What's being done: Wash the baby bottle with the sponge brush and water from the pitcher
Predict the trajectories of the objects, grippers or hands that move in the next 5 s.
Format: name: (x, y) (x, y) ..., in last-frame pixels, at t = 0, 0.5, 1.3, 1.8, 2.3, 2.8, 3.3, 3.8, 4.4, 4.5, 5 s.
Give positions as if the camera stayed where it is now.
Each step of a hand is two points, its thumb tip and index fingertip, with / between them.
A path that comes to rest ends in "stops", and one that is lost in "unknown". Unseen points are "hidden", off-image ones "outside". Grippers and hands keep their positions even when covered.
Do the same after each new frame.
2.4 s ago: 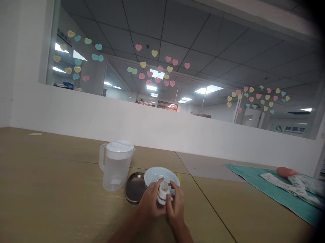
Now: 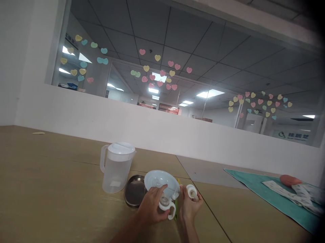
white bottle collar ring: (191, 192) (183, 188) (175, 187) (175, 187) (178, 187) (180, 187) (180, 188) (183, 189) (177, 191) (175, 192) hidden
clear silicone nipple: (192, 194) (183, 190) (178, 188) (177, 188) (179, 190) (181, 189) hidden hidden hidden hidden hidden
left hand: (164, 210)/(167, 186) (164, 211)/(168, 186) (164, 211)/(168, 186) (165, 210)/(169, 186) (166, 210)/(169, 187) (165, 210)/(169, 186) (165, 210)/(169, 187) (164, 211)/(168, 187) (165, 209)/(169, 186) (165, 210)/(169, 186) (137, 175)/(127, 168)
right hand: (186, 185)/(196, 193) (178, 187)/(185, 186) (171, 190)/(174, 185) (173, 191)/(176, 185) (175, 189)/(180, 191) (176, 189)/(180, 186) (178, 190)/(176, 185) (178, 193)/(174, 184) (176, 190)/(180, 187) (174, 190)/(179, 188) (173, 191)/(171, 191)

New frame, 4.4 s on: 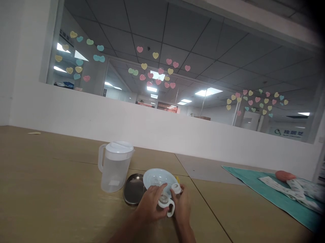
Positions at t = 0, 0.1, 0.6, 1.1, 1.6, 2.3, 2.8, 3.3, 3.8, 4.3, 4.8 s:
translucent lidded pitcher: (116, 167) (116, 167) (116, 167) (116, 167) (127, 162) (135, 166) (138, 165) (146, 173) (137, 161) (120, 163) (116, 166)
left hand: (163, 207)/(167, 185) (164, 208)/(167, 185) (136, 174)/(125, 167) (126, 168)/(100, 169) (133, 171)/(115, 163) (138, 175)/(133, 163) (140, 177)/(128, 163) (140, 179)/(131, 168) (136, 174)/(119, 163) (126, 170)/(106, 165) (128, 169)/(106, 166)
right hand: (174, 188)/(179, 185) (172, 188)/(177, 186) (172, 189)/(170, 189) (168, 197)/(166, 204) (169, 195)/(166, 204) (169, 195)/(167, 204) (169, 195)/(167, 204) (170, 195)/(168, 204) (169, 195)/(167, 204) (169, 195)/(168, 204) (183, 192)/(182, 190)

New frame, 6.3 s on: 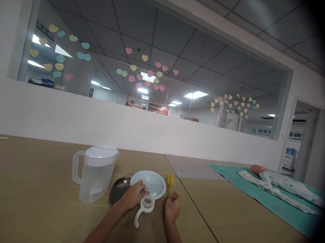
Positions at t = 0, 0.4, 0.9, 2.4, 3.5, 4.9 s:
bottle straw with white weight: (142, 192) (138, 190) (134, 182) (134, 182) (133, 178) (124, 177)
yellow sponge brush with green handle: (171, 180) (177, 181) (183, 174) (150, 171) (144, 178) (152, 175)
left hand: (147, 192)/(145, 196) (141, 192)/(142, 187) (140, 183)/(134, 171) (140, 179)/(133, 171) (138, 181)/(134, 173) (127, 177)/(121, 170)
right hand: (171, 195)/(173, 193) (175, 196)/(176, 194) (179, 192)/(179, 190) (161, 193)/(161, 193) (159, 195)/(160, 200) (167, 190)/(167, 194)

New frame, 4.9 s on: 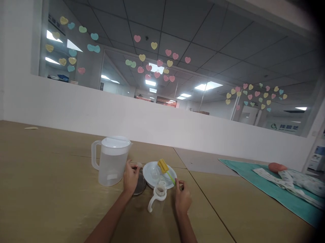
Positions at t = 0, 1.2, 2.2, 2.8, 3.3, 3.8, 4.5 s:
bottle straw with white weight: (137, 165) (129, 183) (129, 183) (129, 183) (129, 183) hidden hidden
clear plastic bottle cap: (154, 177) (149, 177) (147, 172) (150, 176) (153, 170) (136, 168) (137, 174)
yellow sponge brush with green handle: (163, 165) (157, 172) (160, 165) (154, 178) (156, 173) (161, 169) (157, 177)
left hand: (139, 166)/(133, 159) (152, 178)/(154, 182) (147, 176)/(147, 162) (150, 169)/(151, 169) (152, 171)/(151, 164) (139, 167)/(136, 160) (137, 177)/(141, 172)
right hand: (178, 180)/(178, 184) (174, 180)/(173, 187) (180, 177)/(178, 185) (177, 177)/(177, 188) (179, 177)/(178, 187) (184, 179)/(181, 187) (187, 179)/(182, 183)

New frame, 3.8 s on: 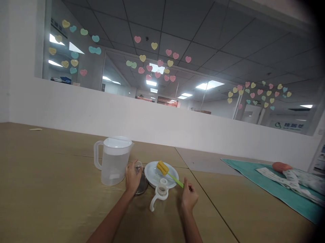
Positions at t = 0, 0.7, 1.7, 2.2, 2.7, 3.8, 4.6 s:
white bottle collar ring: (164, 182) (164, 182) (164, 182) (164, 182) (164, 182) (143, 175) (140, 186)
yellow sponge brush with green handle: (162, 168) (158, 176) (161, 163) (170, 161) (171, 160) (169, 163) (163, 169)
left hand: (141, 166)/(138, 160) (139, 176)/(143, 172) unknown
right hand: (186, 178)/(183, 186) (188, 178)/(184, 183) (179, 182)/(176, 178) (185, 183)/(183, 179) (186, 183)/(184, 179) (182, 182)/(179, 178) (179, 180)/(179, 178)

